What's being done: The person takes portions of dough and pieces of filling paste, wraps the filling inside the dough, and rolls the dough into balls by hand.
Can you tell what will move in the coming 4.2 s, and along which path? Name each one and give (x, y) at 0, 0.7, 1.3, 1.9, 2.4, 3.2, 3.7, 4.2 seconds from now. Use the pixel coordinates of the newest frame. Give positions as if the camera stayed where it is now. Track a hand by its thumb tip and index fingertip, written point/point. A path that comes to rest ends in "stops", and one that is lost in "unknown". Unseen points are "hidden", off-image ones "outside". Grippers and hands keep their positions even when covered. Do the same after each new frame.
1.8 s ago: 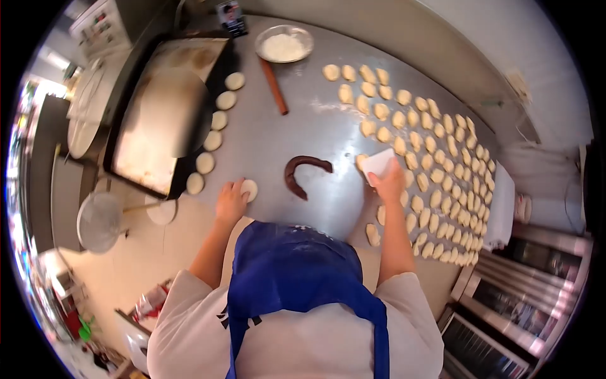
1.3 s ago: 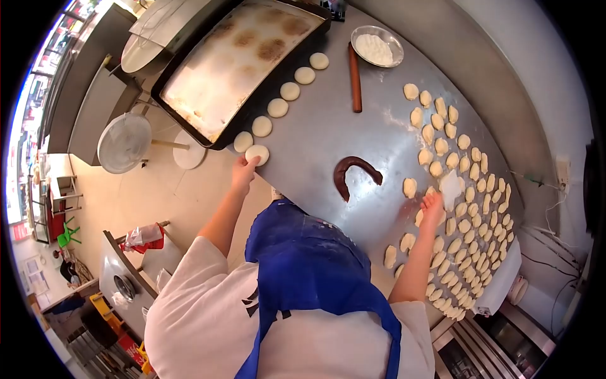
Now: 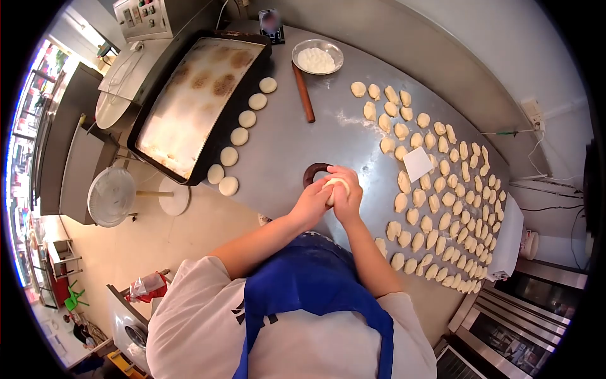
pale dough portion: (335, 189) (320, 186) (316, 184) (319, 205) (317, 202) (314, 197) (297, 200) (293, 200)
small piece of dark filling paste: hidden hidden hidden hidden hidden (355, 189) (337, 199) (347, 179)
left hand: (334, 184)/(344, 180) (317, 169)/(334, 167) (315, 165)/(334, 168) (330, 197)/(331, 196) (339, 201)/(342, 171) (325, 190)/(327, 189) (302, 190)/(306, 191) (294, 188)/(299, 190)
right hand: (336, 185)/(331, 173) (323, 180)/(318, 181) (321, 178)/(317, 164) (333, 181)/(326, 180) (343, 180)/(348, 175) (361, 177)/(356, 183) (334, 201)/(335, 197) (345, 181)/(348, 174)

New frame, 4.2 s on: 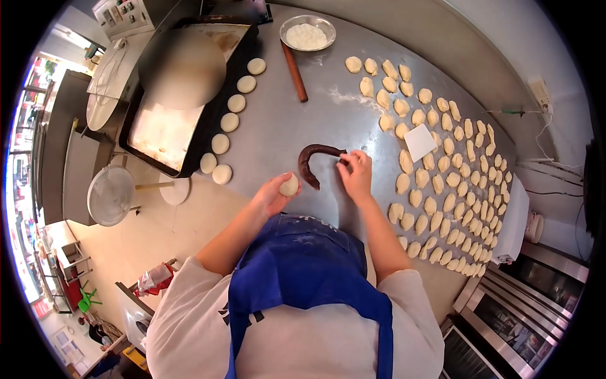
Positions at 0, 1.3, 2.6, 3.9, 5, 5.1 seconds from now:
pale dough portion: (289, 185) (309, 175) (306, 181) (315, 167) (310, 165) (309, 169)
small piece of dark filling paste: (344, 161) hidden hidden (317, 166) hidden hidden
left hand: (288, 173)/(294, 174) (314, 169)/(322, 167) (307, 171)/(316, 175) (309, 161)/(322, 151) (301, 146)/(322, 149) (300, 145)/(325, 149)
right hand: (341, 164)/(344, 156) (319, 181)/(321, 176) (352, 161)/(348, 184) (328, 157)/(312, 151) (319, 158)/(313, 138) (312, 161)/(307, 143)

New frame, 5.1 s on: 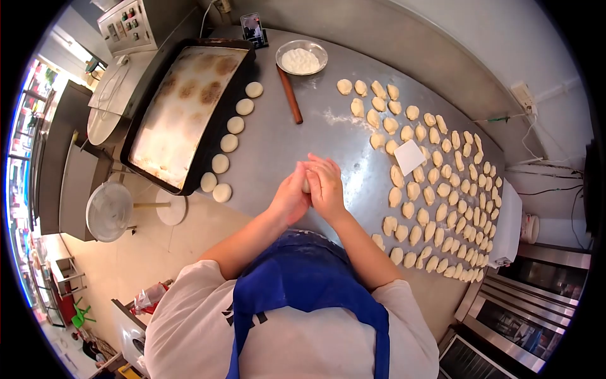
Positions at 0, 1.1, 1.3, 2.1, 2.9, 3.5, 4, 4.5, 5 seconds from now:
pale dough portion: (307, 184) (282, 191) (278, 193) (265, 199) (266, 201) (261, 191) (240, 178) (235, 174) (235, 174)
left hand: (298, 161)/(321, 165) (277, 181)/(285, 176) (275, 205)/(267, 184) (279, 177)/(267, 154) (268, 210)/(259, 201) (267, 173)/(263, 166) (244, 180)/(238, 179) (243, 190)/(237, 180) (251, 200)/(247, 190)
right hand: (310, 176)/(304, 160) (279, 191)/(279, 168) (310, 183)/(312, 165) (328, 195)/(328, 183) (321, 201)/(326, 192) (320, 202)/(322, 196) (315, 202)/(316, 197) (366, 130)/(373, 120) (377, 121)/(381, 115)

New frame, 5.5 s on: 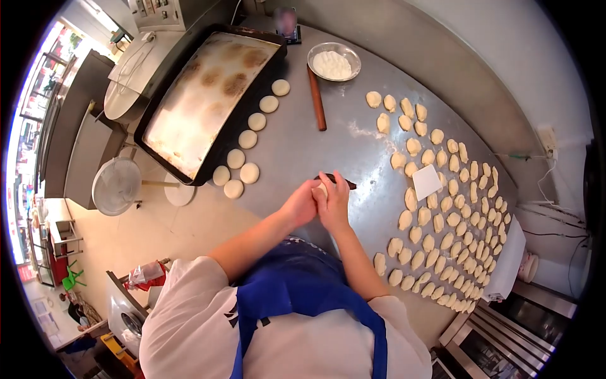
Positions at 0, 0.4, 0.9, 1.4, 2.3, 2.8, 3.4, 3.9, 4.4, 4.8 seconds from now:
pale dough portion: (321, 190) (339, 206) (338, 202) (338, 197) (321, 217) (323, 210) (325, 201) (316, 203) (325, 216) (322, 198)
small piece of dark filling paste: hidden hidden hidden hidden hidden hidden (370, 203) (360, 204) (339, 198) (322, 193)
left hand: (318, 182)/(331, 184) (334, 202)/(345, 198) (337, 196)/(353, 194) (338, 196)/(351, 192) (331, 215)/(331, 214) (341, 214)/(343, 180) (336, 201)/(336, 197) (318, 195)/(324, 195) (330, 197)/(339, 201) (319, 183)/(327, 187)
right hand: (317, 190)/(327, 175) (341, 202)/(337, 189) (342, 199)/(333, 194) (352, 194)/(341, 184) (327, 202)/(320, 200) (344, 188)/(350, 187) (374, 192)/(366, 204) (371, 192)/(360, 194) (342, 207)/(341, 196) (342, 188)/(345, 184)

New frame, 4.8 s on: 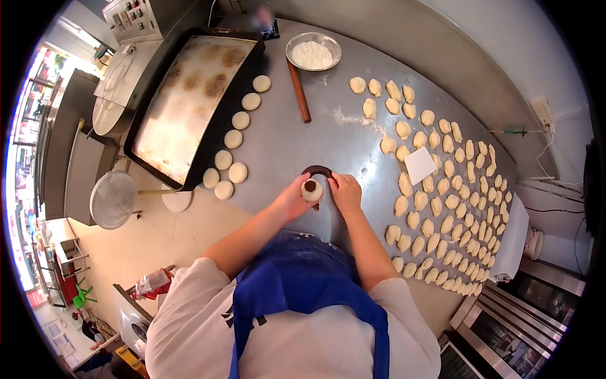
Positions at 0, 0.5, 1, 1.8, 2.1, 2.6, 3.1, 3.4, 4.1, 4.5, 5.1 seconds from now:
pale dough portion: (312, 190) (310, 193) (308, 195) (322, 211) (327, 205) (327, 197) (325, 197) (323, 198) (319, 199) hidden hidden
small piece of dark filling paste: (311, 186) hidden hidden (325, 202) (326, 205) hidden hidden hidden hidden hidden hidden
small piece of dark filling paste: hidden (335, 183) (332, 189) (326, 201) (327, 204) hidden hidden hidden hidden hidden hidden
left hand: (307, 176)/(316, 179) (331, 171)/(338, 177) (303, 180)/(316, 186) (323, 192)/(336, 190) (327, 198)/(339, 194) (325, 194)/(335, 179) (316, 188)/(329, 177) (316, 186)/(324, 177) (315, 179)/(332, 180) (314, 182)/(326, 180) (281, 189)/(304, 189)
right hand: (331, 179)/(334, 174) (334, 188)/(339, 180) (358, 175)/(349, 195) (321, 206)/(327, 186) (329, 203)/(332, 183) (330, 184)/(322, 185) (321, 188)/(314, 189) (328, 186)/(326, 197) (321, 189)/(315, 182) (314, 186)/(307, 179) (289, 197)/(289, 189)

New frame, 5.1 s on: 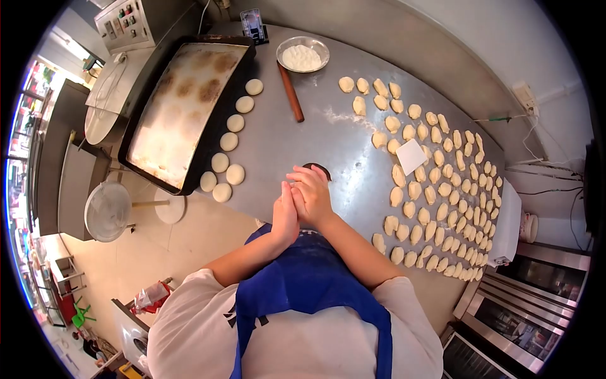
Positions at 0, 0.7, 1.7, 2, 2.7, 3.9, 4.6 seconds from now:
pale dough portion: hidden hidden (270, 191) (245, 157) stops
pale dough portion: (347, 84) (347, 84) (347, 84) (347, 84) (341, 82) (313, 181) (326, 195)
left hand: (283, 183)/(304, 183) (288, 178)/(283, 155) (268, 197)/(262, 188) (245, 158)/(239, 154) (249, 182)/(245, 174) (319, 181)/(329, 172) (310, 181)/(328, 174)
right hand: (291, 189)/(290, 183) (338, 183)/(336, 173) (308, 196)/(311, 187) (324, 188)/(327, 182) (339, 85)/(342, 79) (321, 191)/(318, 169) (328, 181)/(316, 181)

